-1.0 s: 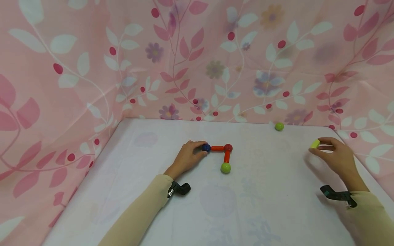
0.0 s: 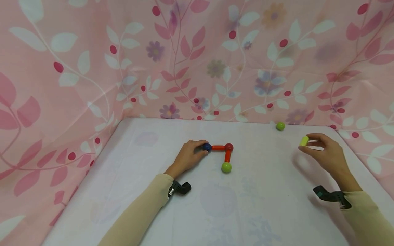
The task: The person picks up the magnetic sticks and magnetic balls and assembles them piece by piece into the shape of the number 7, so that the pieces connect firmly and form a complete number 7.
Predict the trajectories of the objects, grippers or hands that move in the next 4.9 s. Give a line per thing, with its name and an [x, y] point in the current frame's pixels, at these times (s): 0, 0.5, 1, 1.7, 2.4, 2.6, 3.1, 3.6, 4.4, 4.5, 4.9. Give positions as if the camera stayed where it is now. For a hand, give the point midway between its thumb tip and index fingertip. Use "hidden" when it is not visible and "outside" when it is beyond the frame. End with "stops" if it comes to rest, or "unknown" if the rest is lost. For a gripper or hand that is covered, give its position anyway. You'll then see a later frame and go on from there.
lime green magnetic stick: [304, 141] [299, 142] [292, 143] [280, 144] [273, 146] [271, 148] [262, 152] [255, 157] [247, 161] [246, 162] [242, 165]
right hand: [303, 142] [298, 143] [291, 143] [279, 145] [271, 147] [269, 148] [260, 153] [252, 158] [244, 163] [244, 164] [240, 167]

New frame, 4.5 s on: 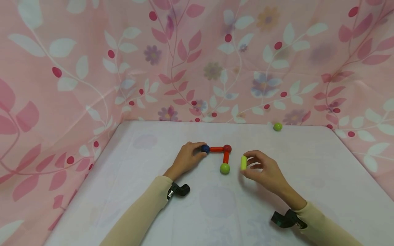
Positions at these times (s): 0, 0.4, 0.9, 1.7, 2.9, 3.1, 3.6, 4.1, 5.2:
lime green magnetic stick: [244, 163] [239, 165] [234, 170] [227, 177] [223, 180] stops
right hand: [242, 164] [238, 168] [233, 172] [225, 178] [221, 182] stops

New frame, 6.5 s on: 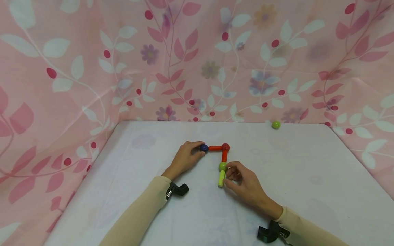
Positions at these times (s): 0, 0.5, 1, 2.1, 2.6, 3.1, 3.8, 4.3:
right hand: [224, 176] [226, 173] [225, 174] [228, 172] [237, 164] [248, 152] [261, 137] [269, 130]

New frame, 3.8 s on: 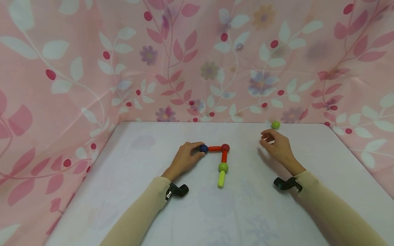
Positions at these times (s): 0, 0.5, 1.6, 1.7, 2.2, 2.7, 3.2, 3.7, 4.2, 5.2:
green magnetic ball: [275, 125] [275, 125] [275, 125] [275, 125] [275, 125] [275, 126] [273, 128] [268, 127] [263, 129] [251, 138]
right hand: [260, 138] [269, 130] [276, 122] [276, 122] [276, 123] [275, 125] [273, 127] [269, 127] [263, 129] [250, 139]

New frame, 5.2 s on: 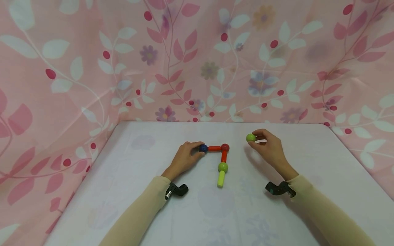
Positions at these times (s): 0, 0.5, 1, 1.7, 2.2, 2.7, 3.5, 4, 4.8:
green magnetic ball: [251, 138] [245, 143] [241, 150] [238, 158] [236, 162] [233, 166] [227, 177] [224, 182] [221, 191]
right hand: [250, 139] [245, 145] [240, 151] [237, 160] [235, 164] [232, 169] [226, 178] [223, 184] [221, 194]

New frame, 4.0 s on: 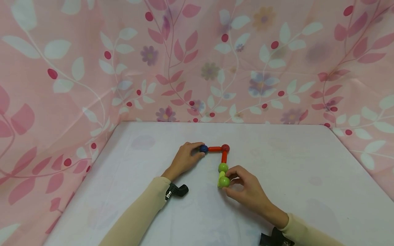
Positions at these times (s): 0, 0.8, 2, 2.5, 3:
green magnetic ball: [224, 182] [221, 192] stops
right hand: [224, 184] [221, 194] stops

